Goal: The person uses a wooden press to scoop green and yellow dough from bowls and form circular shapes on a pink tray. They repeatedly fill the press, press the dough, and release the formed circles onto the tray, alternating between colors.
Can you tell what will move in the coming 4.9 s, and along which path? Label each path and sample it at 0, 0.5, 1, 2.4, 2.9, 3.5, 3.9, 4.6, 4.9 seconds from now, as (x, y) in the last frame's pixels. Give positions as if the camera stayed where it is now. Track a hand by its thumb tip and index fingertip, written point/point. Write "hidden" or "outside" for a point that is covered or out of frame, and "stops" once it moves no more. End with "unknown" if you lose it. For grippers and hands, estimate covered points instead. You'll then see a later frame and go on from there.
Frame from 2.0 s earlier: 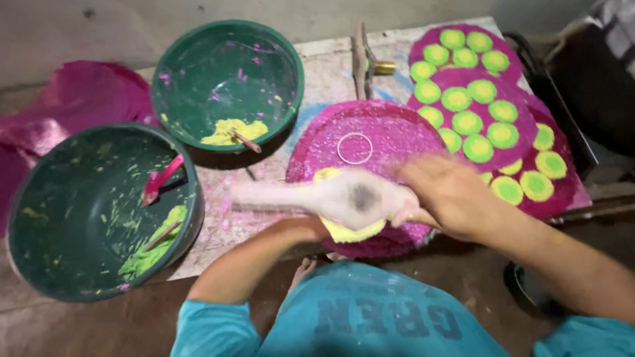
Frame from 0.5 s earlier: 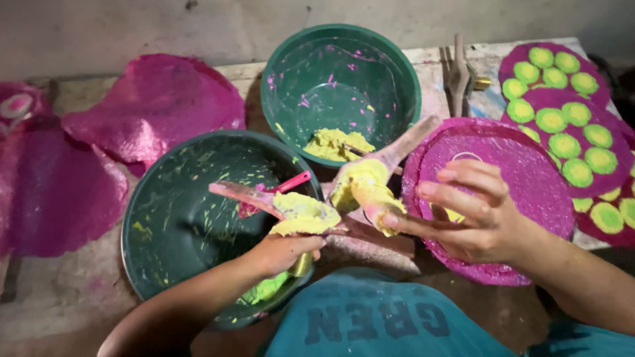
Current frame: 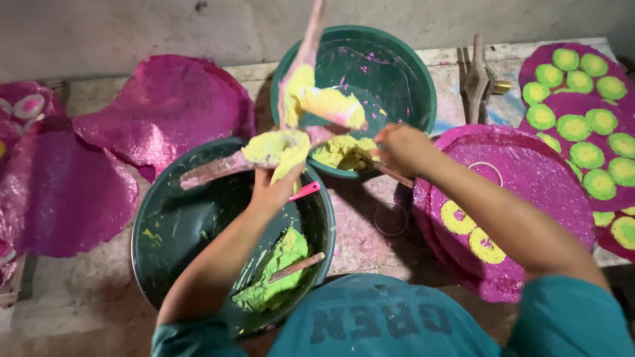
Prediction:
wooden dough press with brass barrel: (283, 134) (267, 88) (305, 78) (325, 147) (299, 104) (292, 97) (315, 104) (311, 79) (311, 82)
wooden spatula with yellow dough: (382, 167) (393, 120) (359, 158) (388, 152) (329, 124) (339, 133) (325, 86) (359, 123) (351, 115)
left hand: (302, 162)/(290, 140) (284, 101)/(260, 68) (321, 98)/(292, 56) (335, 152)/(331, 115) (312, 128)/(304, 106) (306, 120)/(298, 105) (325, 127)/(319, 113) (321, 98)/(289, 44) (327, 100)/(288, 54)
right hand: (372, 155)/(377, 143) (421, 134)/(415, 130) (378, 167)/(367, 148) (381, 162)/(361, 146) (369, 166)/(344, 127) (374, 164)/(367, 178) (363, 127)/(348, 152) (380, 144)/(371, 123) (376, 136)/(364, 124)

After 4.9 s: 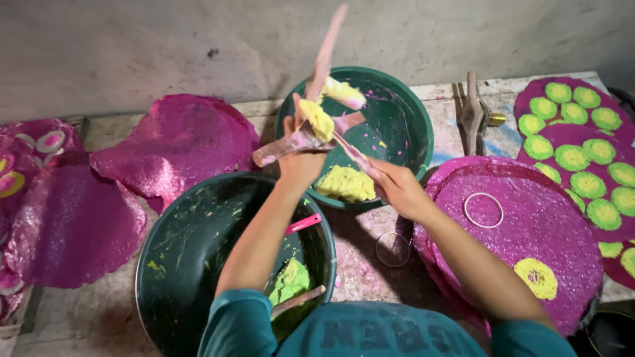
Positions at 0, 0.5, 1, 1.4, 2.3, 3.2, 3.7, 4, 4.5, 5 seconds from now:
wooden dough press with brass barrel: (314, 124) (318, 149) (298, 159) (303, 160) (290, 139) (299, 175) (405, 261) (453, 330) (560, 293) outside
wooden spatula with yellow dough: (350, 153) (377, 176) (394, 176) (394, 180) (340, 177) (353, 195) stops
round pink mesh tray: (511, 243) (511, 243) (511, 243) (511, 243) (511, 243) (511, 243) (511, 243) (511, 243) (511, 243) (461, 245)
left hand: (328, 139)/(292, 100) (325, 159)/(305, 114) (310, 169)/(308, 143) (316, 170)/(304, 146) (299, 152)/(270, 118) (300, 207)/(305, 189) (412, 275)/(412, 245) (447, 343)/(454, 316) (528, 305)/(531, 276) (409, 220)/(406, 214)
right hand: (374, 173)/(364, 161) (397, 178)/(394, 179) (416, 185)/(404, 170) (391, 192)/(378, 172) (364, 198)/(354, 183) (358, 175)/(364, 131) (488, 301)/(524, 266) outside/(513, 346) outside/(556, 327) outside/(628, 350)

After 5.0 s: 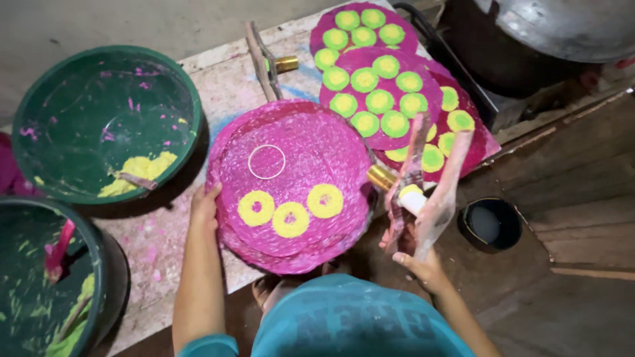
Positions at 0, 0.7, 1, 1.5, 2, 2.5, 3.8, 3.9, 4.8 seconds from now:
wooden dough press with brass barrel: (417, 196) (375, 173) (372, 178) (260, 212) (248, 187) (256, 179) (294, 147) (308, 151) (353, 161)
thin white ring: (266, 162) (259, 196) (257, 207) (245, 206) (245, 206) (245, 206) (251, 213) (253, 213) (237, 184)
left hand: (221, 181)/(222, 175) (260, 236)/(251, 213) (256, 231)/(256, 221) (146, 172)/(192, 136) (163, 167)/(173, 168) (183, 157)/(193, 157) (263, 237)/(232, 186) (263, 236)/(233, 186) (220, 209)/(195, 191)
right hand: (396, 256)/(396, 223) (354, 232)/(356, 197) (347, 239)/(354, 206) (323, 204)/(315, 241) (284, 185)/(306, 218) (282, 180)/(305, 202) (319, 178)/(304, 171) (331, 185)/(314, 178) (378, 194)/(355, 187)

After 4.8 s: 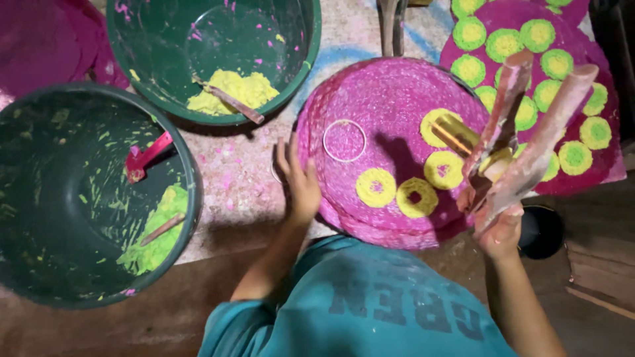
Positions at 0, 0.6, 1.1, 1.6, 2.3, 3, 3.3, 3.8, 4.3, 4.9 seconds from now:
wooden dough press with brass barrel: (499, 164) (481, 158) (386, 138) (370, 137) (376, 126) (418, 105) (458, 158) (476, 183) (482, 188) (489, 191)
thin white ring: (344, 140) (356, 155) stops
left hand: (316, 160)/(299, 134) (353, 180)/(356, 163) (304, 87)/(320, 96) (297, 95)/(305, 107) (304, 70)/(312, 88) (363, 116)/(357, 102) (406, 181)/(406, 137) (457, 230)/(462, 215) (457, 227)/(459, 218) (458, 219)/(464, 190)
right hand: (524, 215)/(481, 189) (506, 204)/(468, 198) (419, 146)/(426, 181) (397, 148)/(410, 166) (403, 134)/(415, 151) (450, 125)/(441, 147) (472, 175)/(444, 205) (480, 205)/(451, 243) (489, 210)/(452, 243) (498, 212)/(455, 241)

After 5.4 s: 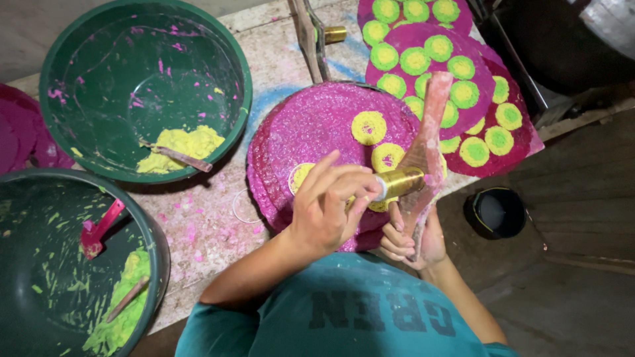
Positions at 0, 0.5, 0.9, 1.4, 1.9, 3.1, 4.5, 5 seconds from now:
wooden dough press with brass barrel: (419, 174) (428, 173) (338, 229) (337, 304) (325, 212) (242, 104) (239, 152) (238, 150)
thin white ring: (308, 181) (308, 181) (308, 181) (308, 181) (308, 181) (313, 177) (318, 168) (322, 147)
left hand: (371, 192)/(362, 185) (245, 117)/(215, 94) (377, 254)/(392, 250) (330, 297)/(339, 279) (287, 238)/(304, 239) (268, 143)/(263, 131) (258, 179)/(254, 169) (258, 185)/(250, 167)
right hand: (433, 193)/(403, 226) (439, 192)/(408, 223) (384, 260)/(396, 215) (392, 306)/(398, 283) (433, 168)/(437, 171) (328, 184)/(327, 155) (309, 196)/(324, 142) (312, 176)/(344, 119)

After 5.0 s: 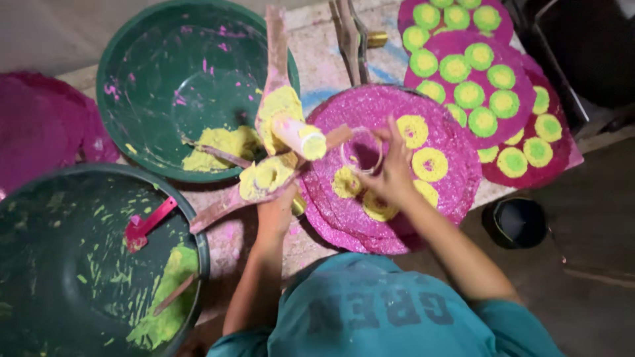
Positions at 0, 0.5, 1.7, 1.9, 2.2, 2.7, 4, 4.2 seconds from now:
wooden dough press with brass barrel: (278, 151) (276, 155) (269, 156) (264, 157) (162, 208) (117, 308) outside (156, 356)
thin white ring: (361, 151) (366, 129) (366, 129) (366, 129) (366, 129) (366, 129) (330, 146) (363, 182)
piece of extruded yellow dough: (347, 181) (345, 184) (389, 105) (394, 102) (347, 73) hidden hidden hidden
left hand: (295, 186)/(288, 168) (294, 186)/(290, 173) (288, 188)/(283, 175) (283, 188)/(279, 177) (205, 218)/(193, 204) (159, 302)/(150, 296) outside/(166, 338) (206, 342)/(173, 333)
right hand: (351, 180)/(390, 124) (345, 198)/(339, 176) (390, 107)/(389, 97) (398, 98)/(390, 89) (377, 79)/(360, 58) (304, 111)/(289, 104) (342, 167)/(340, 166) (376, 194)/(367, 178)

